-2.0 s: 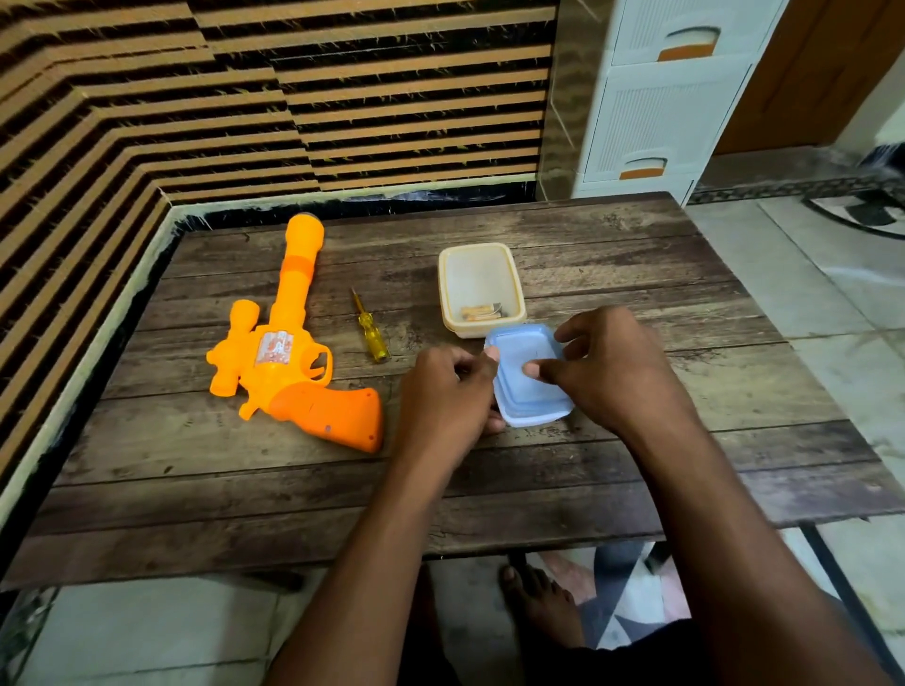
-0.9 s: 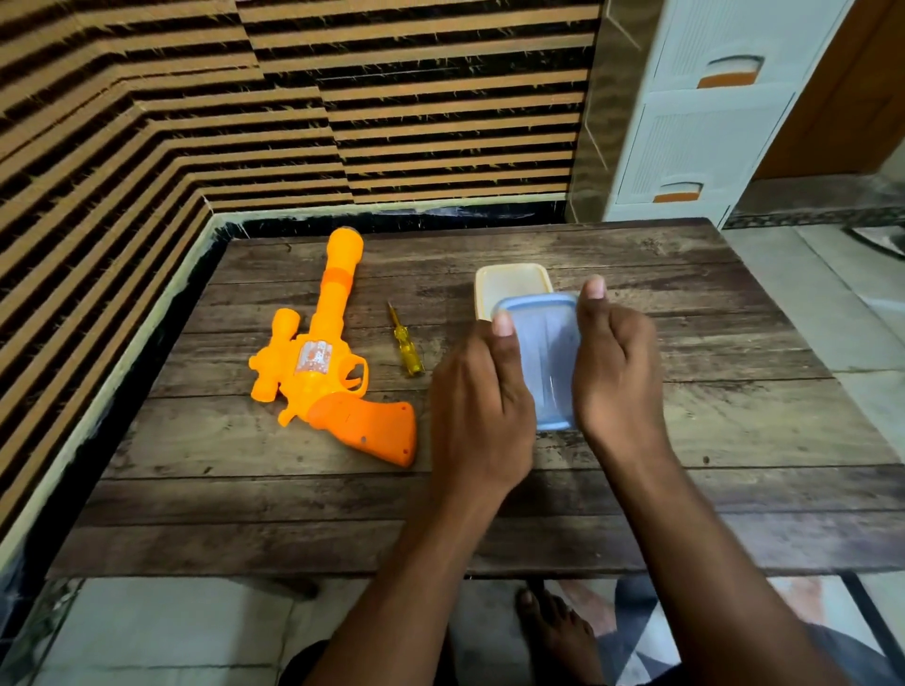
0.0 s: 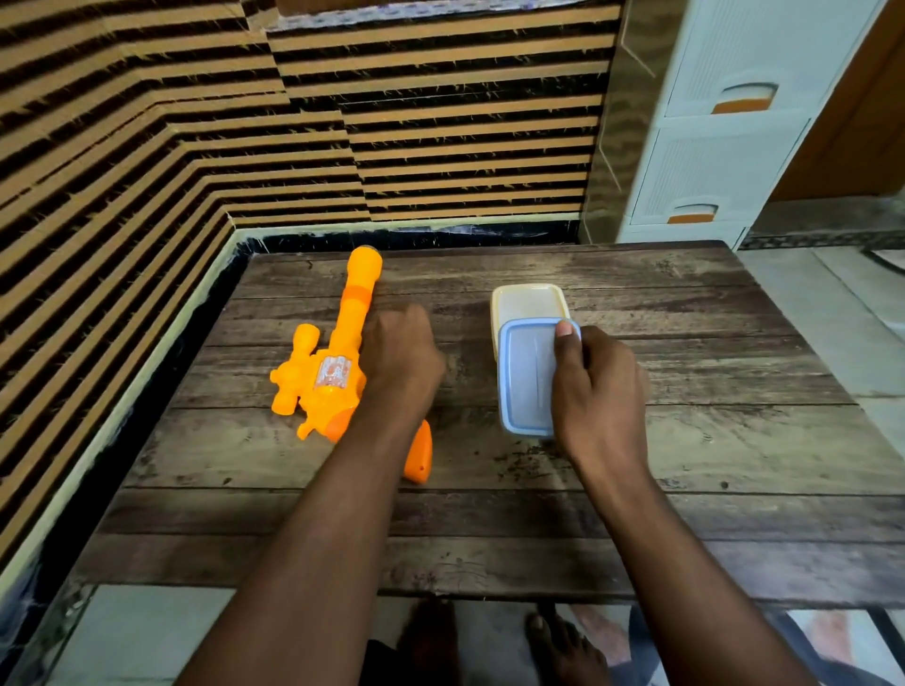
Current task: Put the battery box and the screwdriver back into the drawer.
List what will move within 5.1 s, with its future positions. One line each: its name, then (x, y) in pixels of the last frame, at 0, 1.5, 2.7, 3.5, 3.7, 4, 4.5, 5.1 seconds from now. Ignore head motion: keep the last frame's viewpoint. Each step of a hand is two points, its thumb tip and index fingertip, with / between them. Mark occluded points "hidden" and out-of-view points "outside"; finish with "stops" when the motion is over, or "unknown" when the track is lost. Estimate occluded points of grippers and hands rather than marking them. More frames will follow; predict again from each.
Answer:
small blue lidded box: (536, 376) (472, 287) hidden hidden hidden outside outside outside
cream box with batteries: (529, 306) (536, 307) hidden hidden hidden outside outside outside
yellow screwdriver: hidden (432, 271) hidden hidden outside outside outside outside
left hand: (426, 349)/(413, 337) (454, 266)/(462, 292) unknown
right hand: (571, 321)/(574, 376) (563, 309)/(574, 328) unknown

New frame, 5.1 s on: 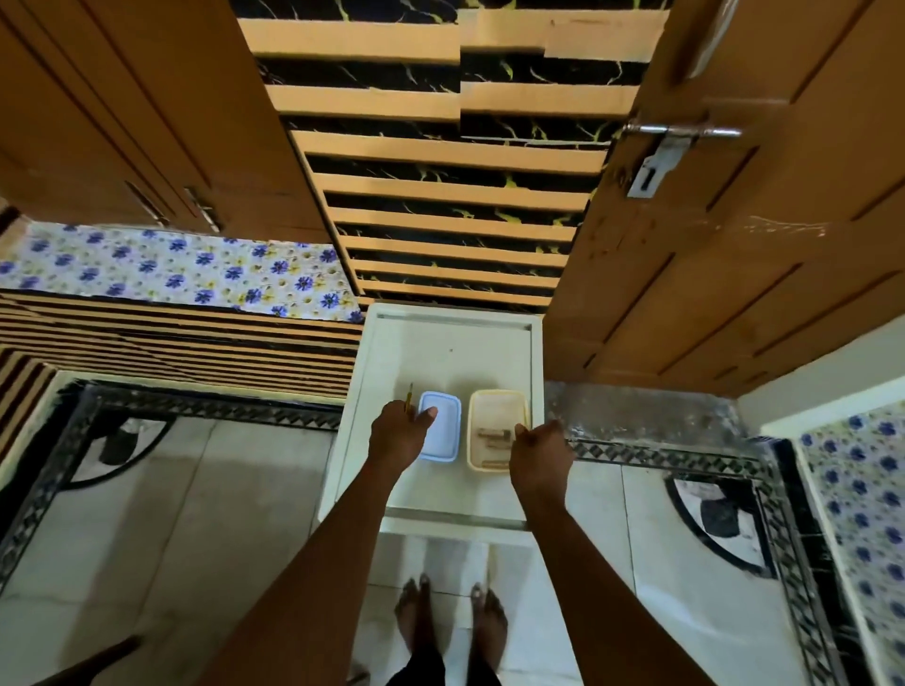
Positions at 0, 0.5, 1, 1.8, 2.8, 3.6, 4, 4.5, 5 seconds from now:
small blue lidded box: (440, 426) (436, 421) (436, 421) (436, 421) (436, 421) (452, 420) (459, 436) (433, 630) (422, 541)
cream box with batteries: (496, 430) (499, 423) (500, 423) (500, 423) (500, 423) (499, 423) (518, 466) (500, 619) (473, 562)
ribbed white drawer flap with orange handle: hidden hidden hidden (453, 525) (440, 553) (432, 534) stops
left hand: (432, 408)/(415, 429) (390, 421)/(383, 411) (394, 430)/(382, 420) (388, 507)/(370, 471) (392, 513)/(371, 473) (437, 434)/(432, 410) (446, 432)/(427, 416) (412, 620)/(411, 601) (409, 541)/(407, 545)
right hand: (521, 429)/(533, 440) (522, 414)/(522, 444) (528, 455)/(528, 489) (435, 585)/(438, 538) (454, 577)/(451, 571) (517, 437)/(534, 438) (535, 485)/(539, 488) (531, 651)/(534, 645) (492, 581)/(492, 577)

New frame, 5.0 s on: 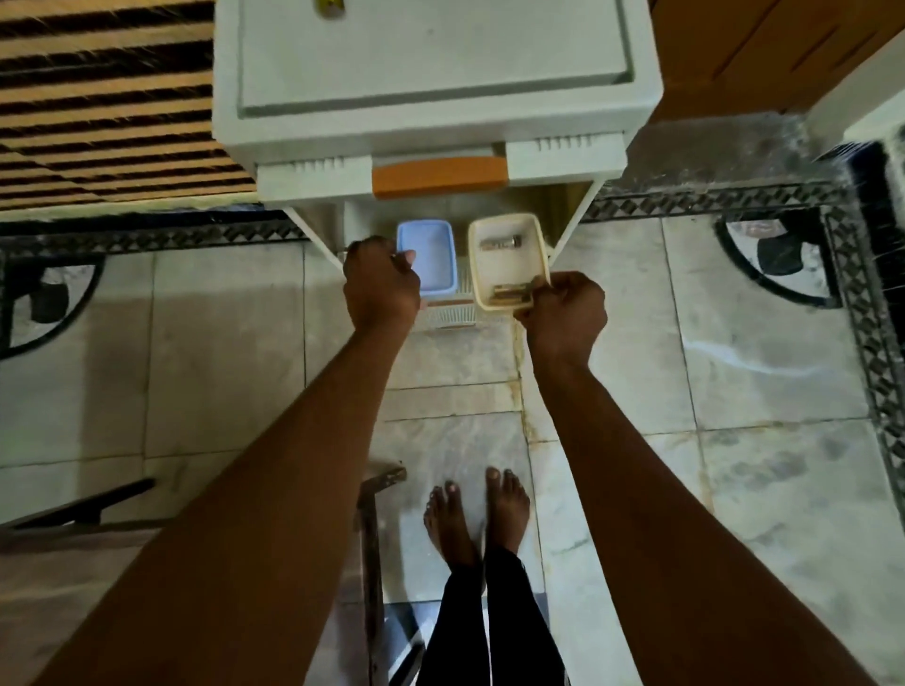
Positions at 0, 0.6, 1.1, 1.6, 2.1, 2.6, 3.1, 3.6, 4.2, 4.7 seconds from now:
small blue lidded box: (427, 257) (441, 202) (438, 211) (438, 211) (438, 211) (438, 211) (438, 211) hidden hidden hidden
cream box with batteries: (509, 260) (505, 200) (473, 204) (473, 204) (473, 204) (473, 204) (473, 204) hidden hidden hidden
yellow screwdriver: (330, 7) (330, 7) (330, 7) outside (355, 224) hidden hidden hidden hidden hidden
ribbed white drawer flap with orange handle: (440, 168) (440, 168) (440, 168) (440, 168) (440, 168) (440, 168) (432, 174) (429, 185) (450, 269) (450, 215)
left hand: (407, 260)/(407, 269) (432, 214)/(412, 216) (409, 239)/(405, 233) outside (340, 269)/(336, 279) (379, 221)/(375, 224) (381, 216)/(378, 217) (320, 185)/(307, 194) (348, 372)/(321, 364) (386, 266)/(362, 280)
right hand: (540, 283)/(539, 282) (517, 225)/(527, 229) (540, 240)/(543, 237) (477, 88)/(495, 76) (479, 133)/(500, 79) (486, 146)/(502, 84) (507, 163)/(504, 134) (499, 187)/(498, 193) (518, 365)/(524, 364) (500, 267)/(565, 247)

